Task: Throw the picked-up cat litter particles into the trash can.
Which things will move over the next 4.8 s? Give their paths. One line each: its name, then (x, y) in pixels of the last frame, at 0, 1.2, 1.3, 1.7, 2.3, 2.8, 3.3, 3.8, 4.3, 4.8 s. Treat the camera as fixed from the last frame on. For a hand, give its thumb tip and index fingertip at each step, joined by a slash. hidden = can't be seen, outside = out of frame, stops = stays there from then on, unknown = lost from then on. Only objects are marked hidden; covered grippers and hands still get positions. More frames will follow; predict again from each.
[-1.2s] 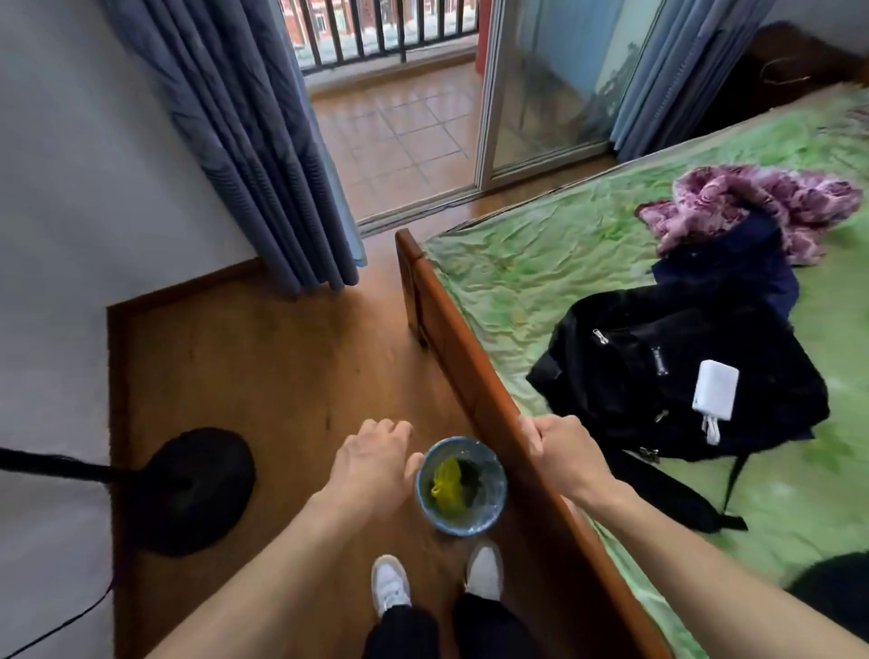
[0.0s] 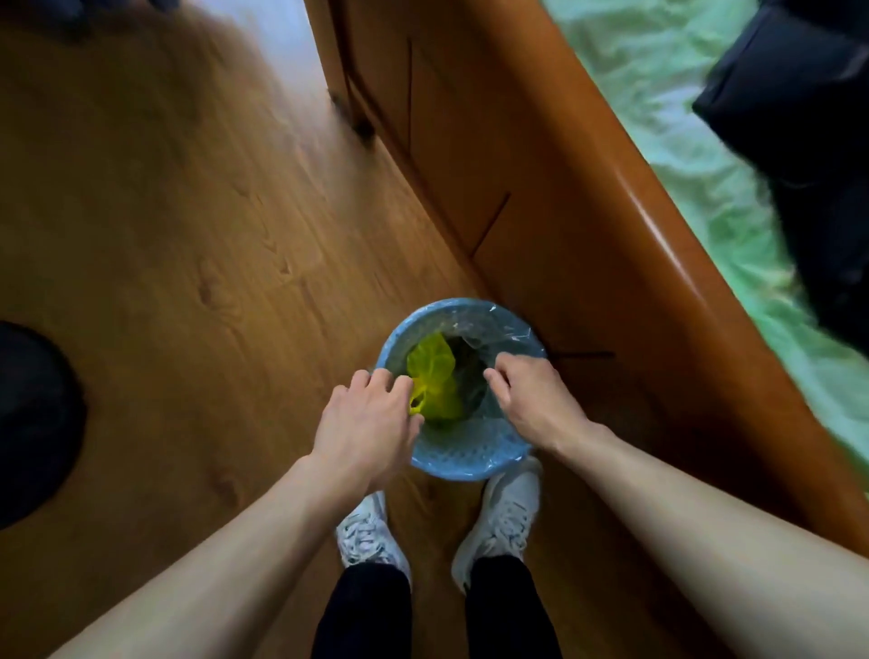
left hand: (426, 408)/(410, 390) (428, 374)/(412, 355) (427, 375)/(411, 356) (414, 376)/(397, 360) (425, 383)/(408, 371) (421, 383)/(405, 373) (423, 387)/(413, 362) (413, 403)/(414, 358) (424, 405)/(416, 381) (421, 387)/(410, 338)
right hand: (486, 369)/(500, 387) (499, 367)/(492, 340) (498, 375)/(490, 342) (489, 360)/(509, 372) (500, 399)/(480, 373) (471, 407)/(470, 355) (465, 413)/(458, 353) (517, 408)/(467, 330) (464, 402)/(470, 377) (498, 410)/(483, 375)

